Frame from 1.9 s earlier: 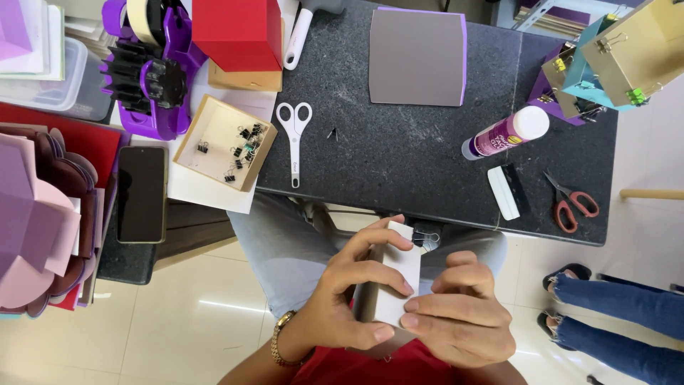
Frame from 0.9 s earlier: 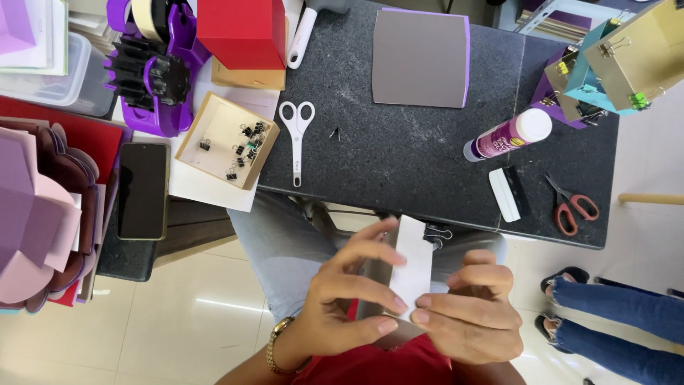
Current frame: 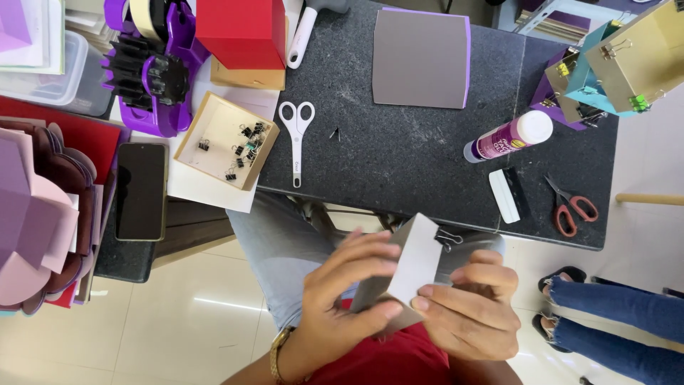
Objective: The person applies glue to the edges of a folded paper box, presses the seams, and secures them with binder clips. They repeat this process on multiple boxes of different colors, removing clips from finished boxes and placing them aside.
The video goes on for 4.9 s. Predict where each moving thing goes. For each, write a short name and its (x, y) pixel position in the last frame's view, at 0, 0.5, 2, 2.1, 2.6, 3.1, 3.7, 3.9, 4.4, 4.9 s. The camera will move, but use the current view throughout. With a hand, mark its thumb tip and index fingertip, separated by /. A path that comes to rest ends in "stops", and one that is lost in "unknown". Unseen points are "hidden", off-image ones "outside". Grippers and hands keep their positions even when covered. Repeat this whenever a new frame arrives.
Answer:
grey paper box: (404, 273) (416, 265) (156, 247) (156, 246) (164, 236) (203, 219) (341, 237) (379, 239) (412, 239) (416, 202)
black binder clip: hidden hidden hidden hidden (247, 141) (227, 110) (378, 256) (385, 266) (399, 263) (399, 164)
left hand: (400, 310)/(394, 277) (412, 311)/(389, 260) (109, 285)/(103, 280) (110, 281)/(103, 276) (119, 269)/(108, 264) (144, 248)/(142, 240) (286, 240)/(280, 230) (345, 264)/(337, 250) (392, 274)/(383, 260) (393, 166)/(393, 163)
right hand: (423, 294)/(413, 302) (416, 302)/(404, 295) (276, 132)/(271, 145) (275, 132)/(263, 145) (255, 150)/(251, 149) (236, 122)/(234, 121) (374, 269)/(408, 261) (379, 282)/(411, 289) (398, 281)/(416, 284) (571, 173)/(596, 166)

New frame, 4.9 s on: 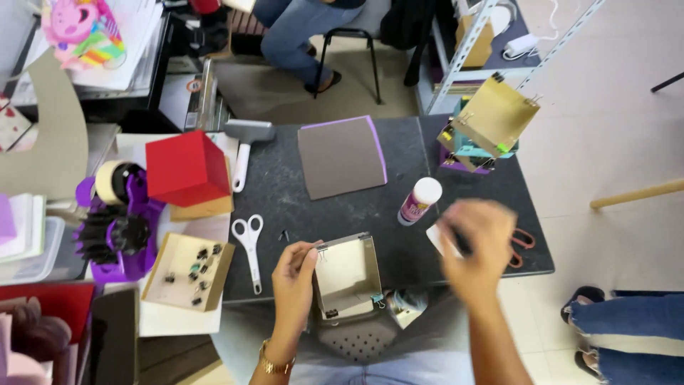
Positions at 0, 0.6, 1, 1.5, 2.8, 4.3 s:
grey paper box: (347, 276) (351, 233) stops
light gold paper box: (496, 115) (542, 124) (518, 102) (595, 136) (511, 198) (511, 198)
teal paper box: (466, 139) (466, 139) (466, 139) (497, 124) (406, 156) (406, 156)
tan paper box: (453, 144) (453, 144) (453, 144) (453, 144) (518, 128) (269, 307)
purple paper box: (457, 160) (457, 160) (457, 160) (457, 160) hidden (340, 285)
left hand: (314, 251)/(316, 249) (341, 197)/(333, 182) (427, 152)/(425, 136) (480, 140)/(490, 110) (432, 101)/(449, 103) (280, 295)/(327, 271)
right hand: (436, 224)/(446, 215) (529, 157)/(533, 157) (523, 138)/(521, 134) (578, 165)/(575, 163) (510, 181)/(516, 178) (365, 344)/(352, 335)

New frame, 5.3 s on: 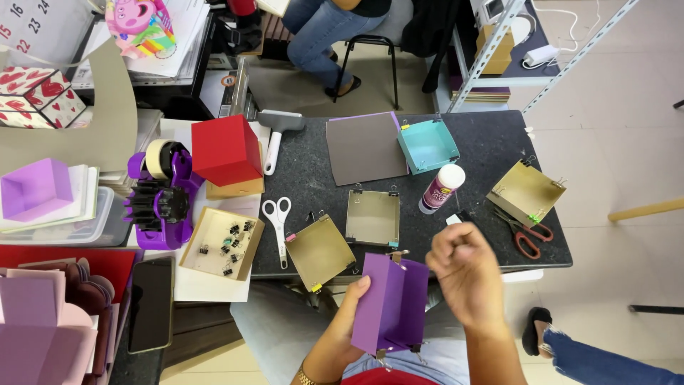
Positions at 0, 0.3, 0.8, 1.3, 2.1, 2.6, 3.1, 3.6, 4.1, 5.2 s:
teal paper box: (427, 147) (427, 147) (427, 147) (427, 147) (427, 147) (427, 147) (427, 147) (427, 147) (427, 147) (372, 270)
purple paper box: (390, 304) (396, 313) (397, 316) (376, 283) (349, 271) (316, 271) (143, 325) (332, 244) (497, 130) (508, 138)
left hand: (366, 277)/(396, 278) (383, 287)/(405, 262) (392, 317)/(400, 256) (372, 284)/(360, 231) (306, 257)/(341, 245) (269, 262)/(309, 250) (102, 356)/(120, 313) (305, 266)/(291, 224) (403, 146)/(384, 131) (313, 262)/(378, 209)
right hand: (448, 254)/(446, 237) (405, 276)/(409, 256) (500, 287)/(486, 270) (415, 346)/(417, 310) (456, 280)/(442, 299) (364, 317)/(364, 295) (213, 254)/(211, 240) (354, 239)/(350, 199) (517, 131)/(526, 126) (406, 241)/(400, 216)

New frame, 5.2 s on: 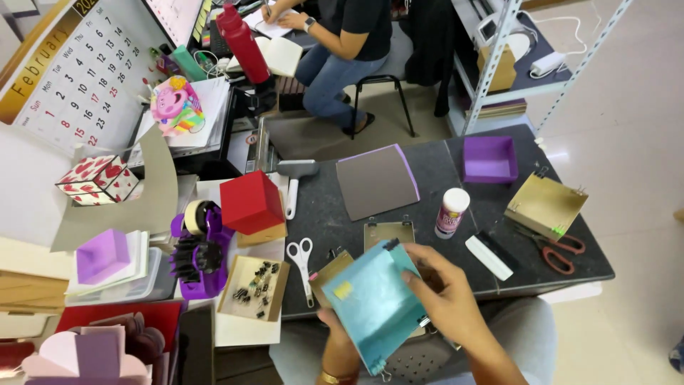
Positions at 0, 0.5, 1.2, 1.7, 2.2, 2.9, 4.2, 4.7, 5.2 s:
teal paper box: (378, 303) (391, 341) (398, 335) (371, 306) (365, 296) (358, 303) hidden (391, 245) (483, 150)
left hand: (316, 300)/(376, 245) (337, 306)/(394, 276) (376, 307)/(393, 276) (337, 291)/(357, 262) (329, 284)/(352, 261) (325, 310)/(331, 257) unknown
right hand: (408, 272)/(400, 248) (413, 296)/(413, 281) (400, 314)/(401, 272) (452, 281)/(445, 276) (391, 358)/(385, 319) (471, 301)/(451, 300) (238, 285)/(239, 270) (423, 227)/(420, 206) (506, 144)/(512, 150)

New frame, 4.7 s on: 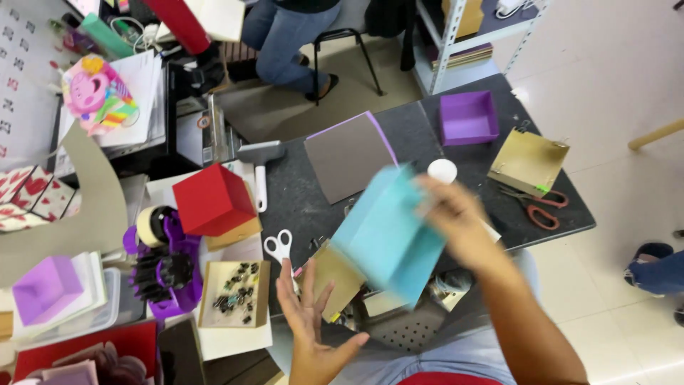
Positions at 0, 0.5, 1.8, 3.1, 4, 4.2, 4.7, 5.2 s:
light gold paper box: (528, 163) (528, 163) (450, 301) (397, 299) (386, 294) (389, 294) (236, 349) outside
teal paper box: (390, 235) (471, 107) (459, 126) stops
green binder clip: (543, 188) hidden (501, 350) (456, 317) (478, 319) (464, 338) (336, 285) (217, 293)
left hand: (363, 334)/(278, 275) (336, 309)/(290, 270) (426, 289)/(457, 252) (371, 312)/(381, 255) (367, 296)/(359, 253) (369, 295)/(359, 253) outside/(211, 331) outside/(173, 377)
right hand: (419, 206)/(413, 183) (490, 97)/(496, 102) (483, 263)/(479, 248) (501, 295)/(492, 279) (458, 342)/(451, 316) (426, 363)/(417, 327) (303, 308)/(301, 291) (227, 295)/(217, 286)

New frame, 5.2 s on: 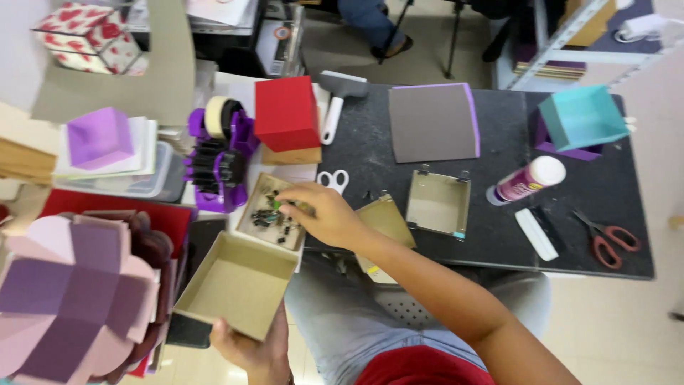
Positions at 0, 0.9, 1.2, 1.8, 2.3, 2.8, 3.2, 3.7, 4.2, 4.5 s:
grey paper box: (438, 202) (438, 202) (438, 202) (442, 202) (452, 208) (470, 213) stops
light gold paper box: (237, 284) (602, 101) (617, 108) stops
tan paper box: (385, 227) (385, 227) (385, 227) (379, 228) (396, 227) (452, 265) (442, 290) (453, 296) (449, 303) (439, 283)
green binder clip: (276, 203) (290, 207) stops
pink binder clip: (352, 215) (352, 215) (352, 215) (349, 206) (384, 211) (425, 217) (406, 244) (433, 247) (460, 262) hidden
left hand: (222, 317)/(218, 266) (346, 267)/(332, 225) (374, 260)/(347, 226) (380, 262)/(383, 261) (383, 263)/(385, 257) (418, 301)/(408, 260) (405, 276)/(445, 249) (422, 276)/(455, 253) (437, 284)/(462, 281) (418, 268)/(447, 264)
right hand: (288, 209)/(278, 197) (635, 112)/(632, 111) (678, 102)/(677, 96) (445, 234)/(441, 232) (453, 239)/(452, 224) (482, 259)/(493, 213) (482, 268)/(499, 228) (528, 255)/(527, 244) (465, 273)/(470, 253) (548, 262)/(536, 257)

